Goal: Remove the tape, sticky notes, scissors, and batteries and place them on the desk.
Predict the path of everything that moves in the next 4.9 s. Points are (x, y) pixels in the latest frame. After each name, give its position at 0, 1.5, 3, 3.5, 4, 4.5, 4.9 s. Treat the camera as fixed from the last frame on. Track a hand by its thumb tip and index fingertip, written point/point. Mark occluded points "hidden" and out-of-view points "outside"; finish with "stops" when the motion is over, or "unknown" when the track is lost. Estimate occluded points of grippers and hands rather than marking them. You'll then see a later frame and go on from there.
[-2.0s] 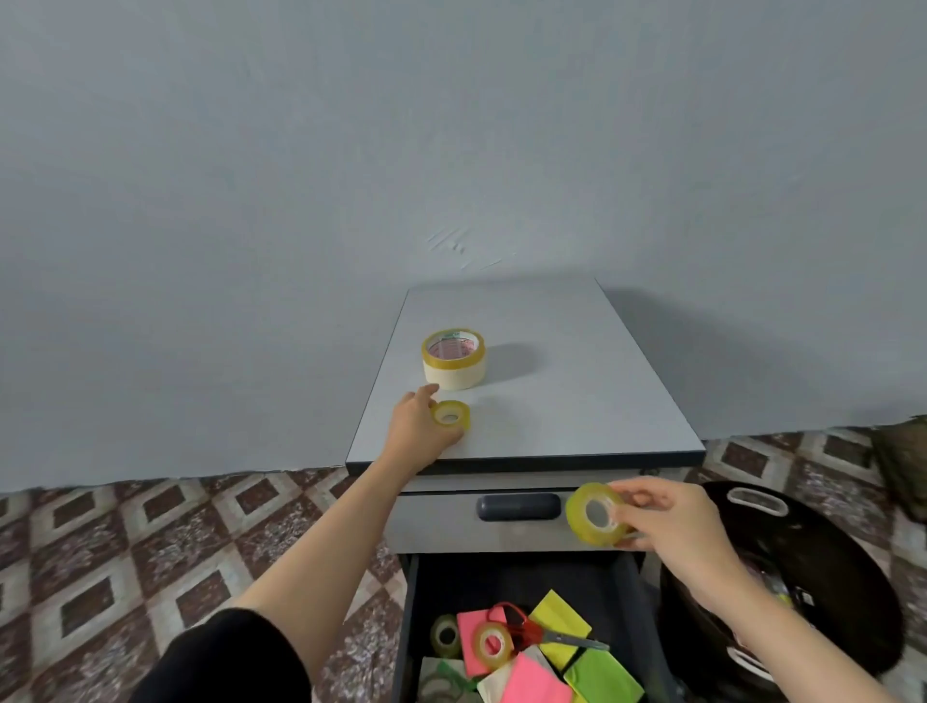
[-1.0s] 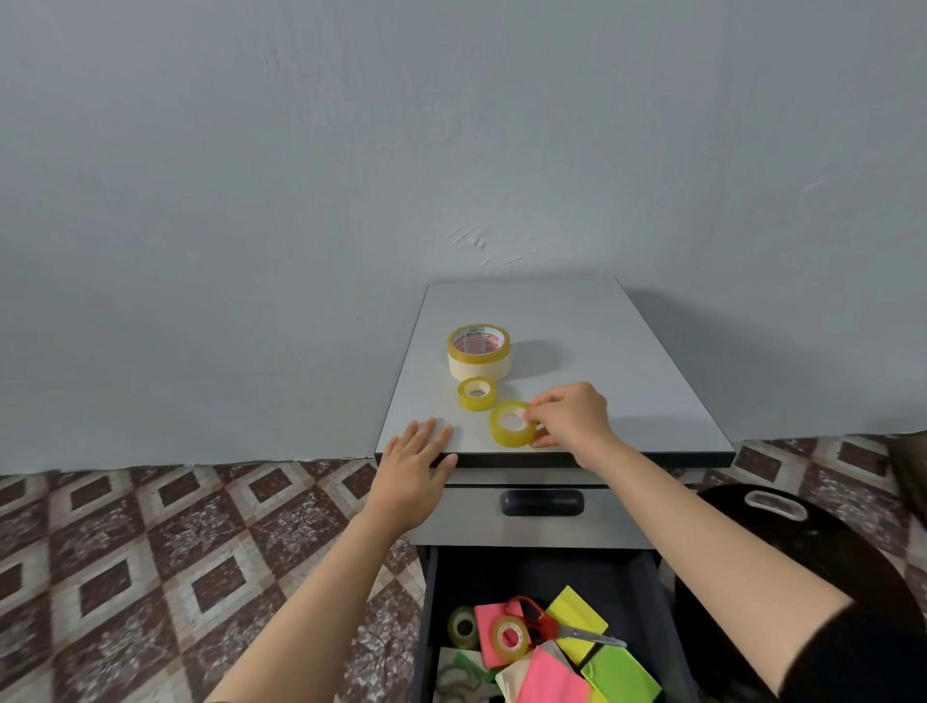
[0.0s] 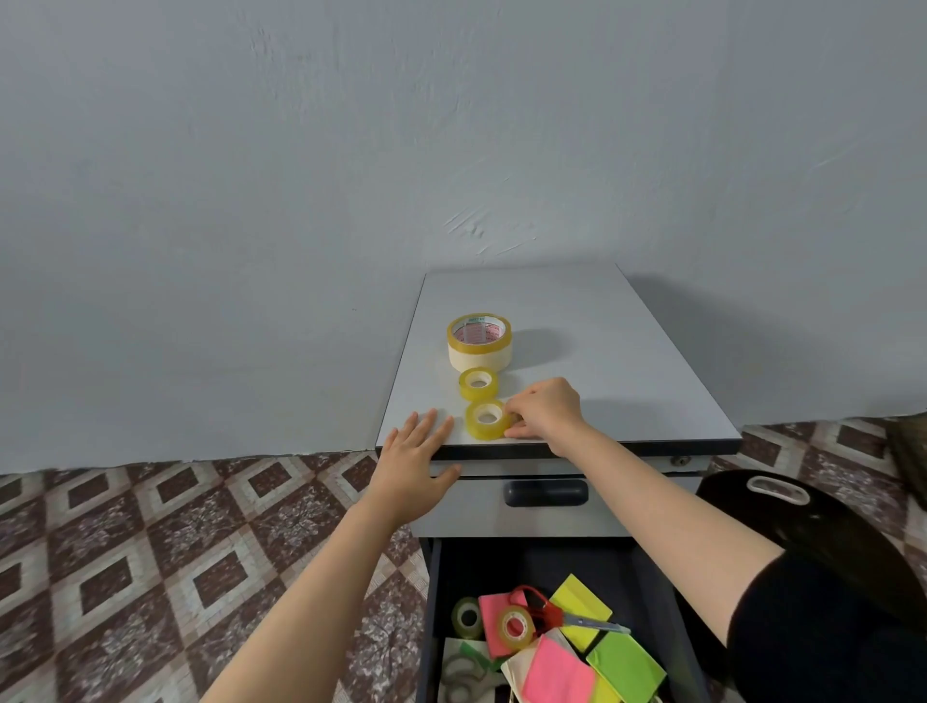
small yellow tape roll: (514, 626) (514, 626) (504, 625) (525, 523) (537, 413) stops
small yellow tape roll: hidden outside (589, 658) (616, 578) (633, 490) (608, 415) (586, 417)
left hand: (459, 457)/(449, 406) (478, 675)/(470, 671) (513, 648)/(504, 596) (547, 538)/(521, 489) (550, 428)/(534, 375) stops
right hand: (505, 409)/(510, 406) outside (576, 692)/(579, 629) (591, 607)/(606, 558) (613, 506)/(626, 446) (606, 429)/(602, 374) (580, 428)/(588, 377)

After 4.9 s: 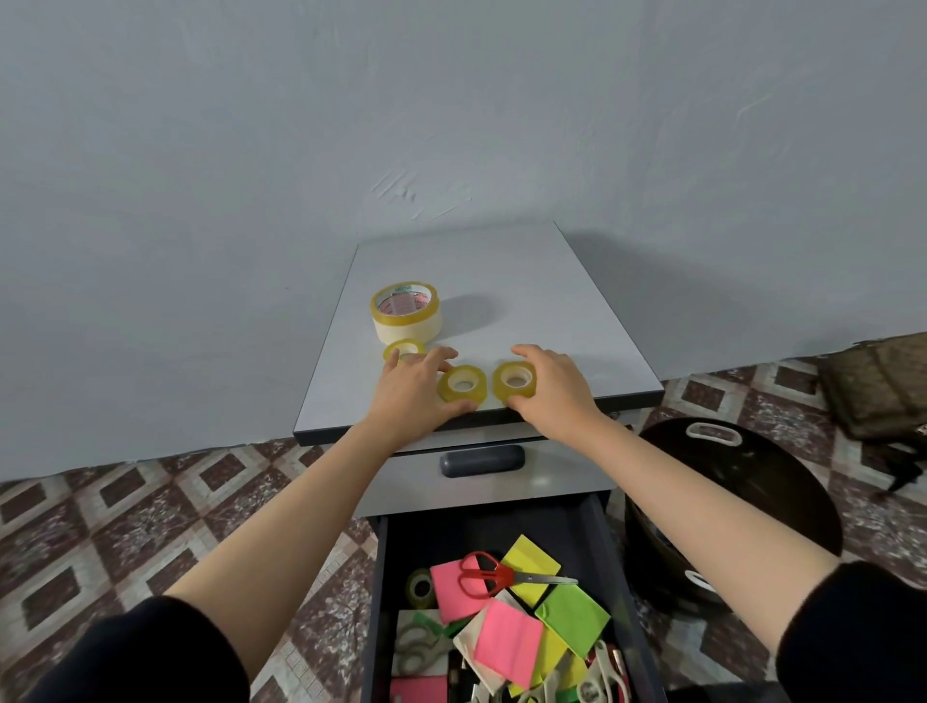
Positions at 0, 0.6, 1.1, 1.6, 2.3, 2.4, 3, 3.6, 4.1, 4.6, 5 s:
small white notepad: (422, 642) (422, 642) (422, 642) (422, 642) (422, 642) (422, 642) (427, 650) (427, 616) (425, 610) stops
white lined notepad: (471, 638) (471, 638) (471, 638) (471, 638) (471, 638) (471, 638) (471, 638) (471, 638) (471, 638) (479, 662) (489, 631)
pink sticky note pad: (508, 642) (508, 642) (508, 642) (508, 642) (508, 642) (508, 642) (508, 642) (503, 647) (510, 651) outside outside
left hand: (477, 396)/(455, 346) (431, 431)/(427, 418) (392, 586)/(396, 588) (401, 633)/(404, 631) (418, 611)/(411, 607) (410, 612)/(407, 607) (439, 634)/(425, 621) (432, 612)/(433, 591) (433, 598)/(431, 578) stops
right hand: (507, 393)/(514, 340) (541, 422)/(558, 377) (581, 563)/(581, 581) (544, 616)/(543, 626) (517, 649)/(514, 655) (516, 642)/(511, 648) (520, 624)/(517, 630) (504, 608)/(482, 590) (516, 599)/(497, 601) (502, 643)/(500, 627) (499, 616)/(513, 618)

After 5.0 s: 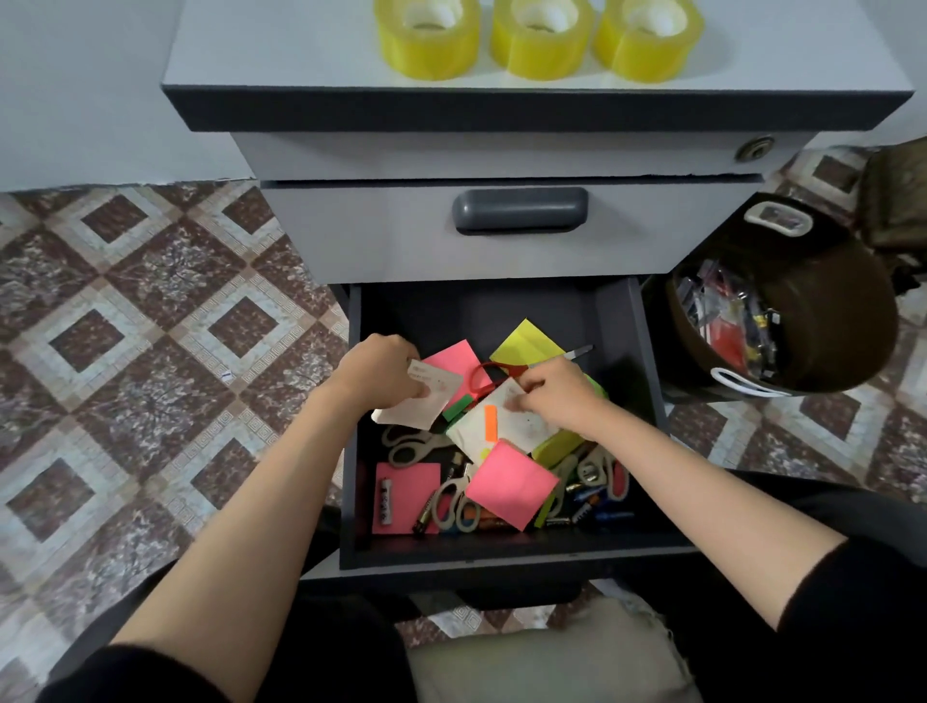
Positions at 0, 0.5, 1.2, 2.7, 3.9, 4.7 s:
small white notepad: (419, 396) (428, 381) (478, 395) (593, 259) (816, 5) outside
white lined notepad: (500, 425) (542, 404) (718, 334) (806, 9) (767, 23) (767, 23)
left hand: (423, 386)/(413, 369) (420, 365)/(408, 359) (450, 400)/(436, 374) (533, 237)/(528, 230) outside outside
right hand: (502, 407)/(521, 410) (560, 369)/(553, 363) (732, 342)/(720, 299) (832, 30)/(832, 18) outside outside

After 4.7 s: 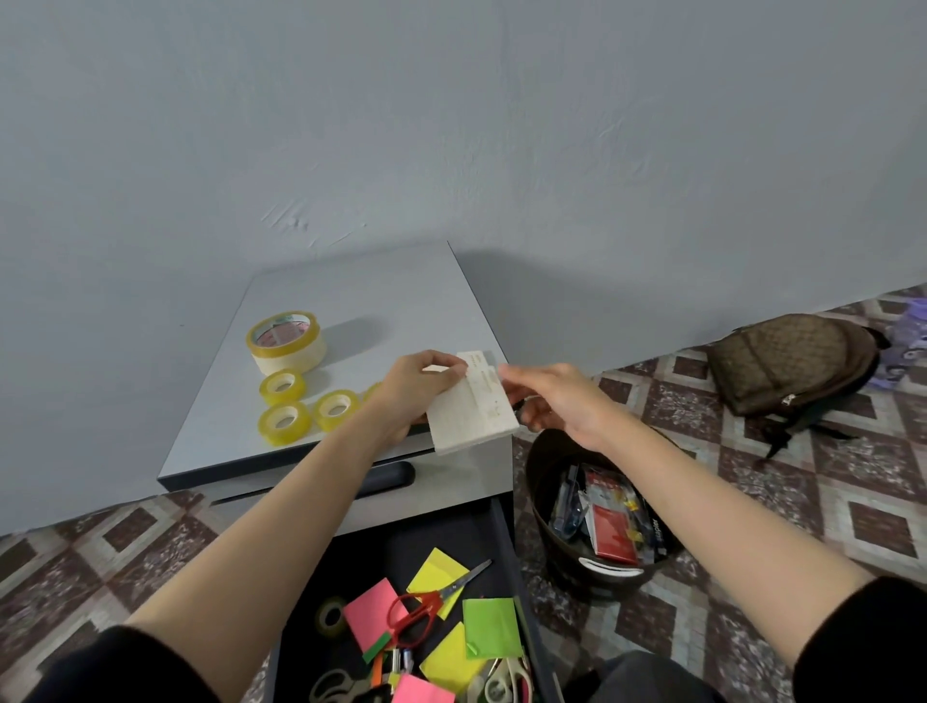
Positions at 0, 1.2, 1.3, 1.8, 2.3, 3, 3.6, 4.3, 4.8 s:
small white notepad: (468, 401) (462, 362) (462, 366) (461, 374) stops
pink sticky note pad: (423, 691) (423, 691) (423, 691) (423, 691) (423, 691) (423, 691) outside outside (387, 637)
left hand: (463, 366)/(464, 366) (435, 356)/(432, 339) (434, 360)/(431, 344) (425, 355)/(419, 347) (386, 488)/(386, 496) (346, 681)/(349, 684) outside/(390, 689) (402, 697)/(408, 687) (353, 641)/(361, 622)
right hand: (495, 371)/(494, 394) (560, 406)/(553, 416) (561, 411)/(553, 421) (562, 424)/(557, 435) (486, 513)/(488, 518) (405, 661)/(401, 672) (422, 612)/(418, 621) (452, 602)/(443, 613) (483, 639)/(486, 593)

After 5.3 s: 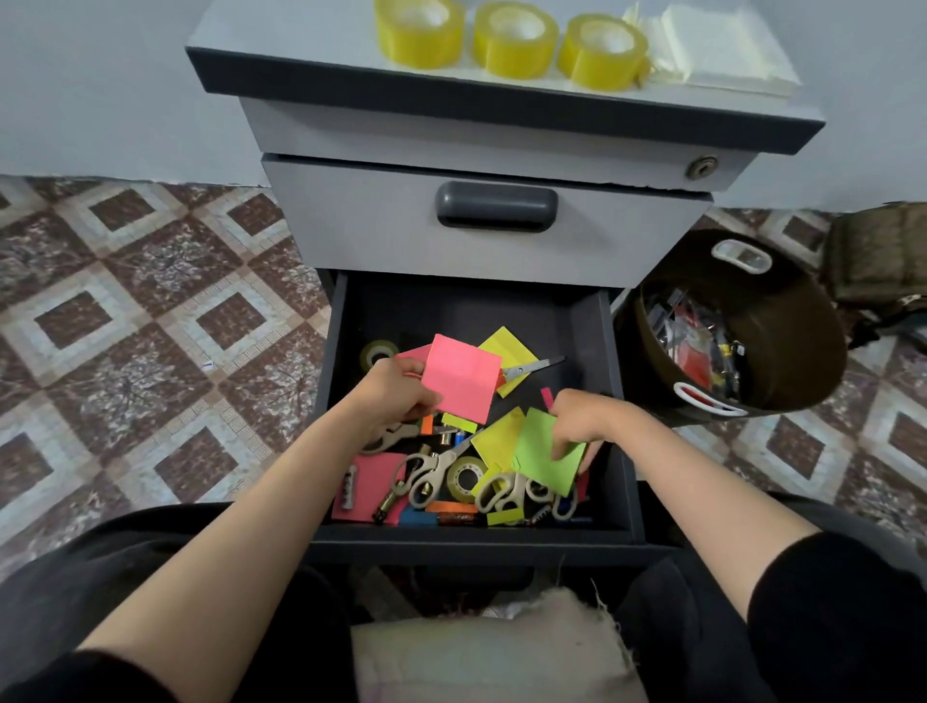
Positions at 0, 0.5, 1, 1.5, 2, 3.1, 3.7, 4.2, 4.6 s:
pink sticky note pad: (461, 378) (428, 382) (523, 396) outside outside outside outside stops
green sticky note pad: (549, 451) (551, 387) (639, 386) (829, 249) outside outside outside outside outside
left hand: (435, 403)/(437, 388) (412, 401)/(412, 388) (447, 370)/(460, 361) (626, 132)/(630, 105) outside outside outside outside outside
right hand: (554, 457)/(555, 437) (555, 387)/(564, 375) (662, 384)/(648, 376) (836, 263)/(848, 257) outside outside outside outside outside

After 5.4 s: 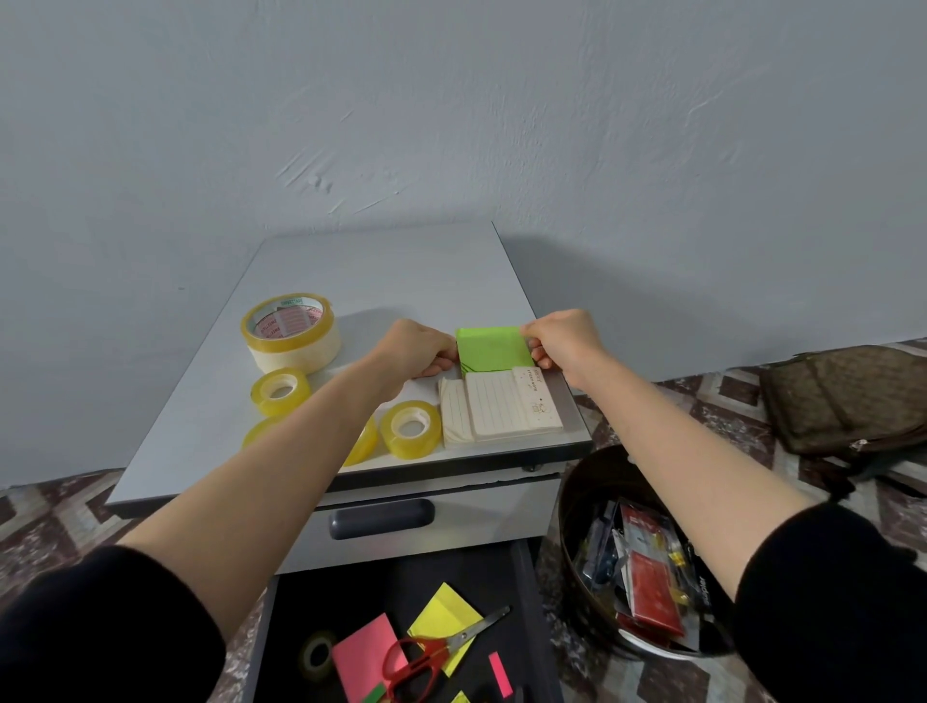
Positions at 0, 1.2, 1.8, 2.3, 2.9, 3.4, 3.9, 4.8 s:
left hand: (450, 348)/(460, 355) outside outside outside outside outside outside outside
right hand: (524, 339)/(530, 340) (445, 691)/outside outside (429, 674)/(423, 685) outside/(430, 698) outside outside outside

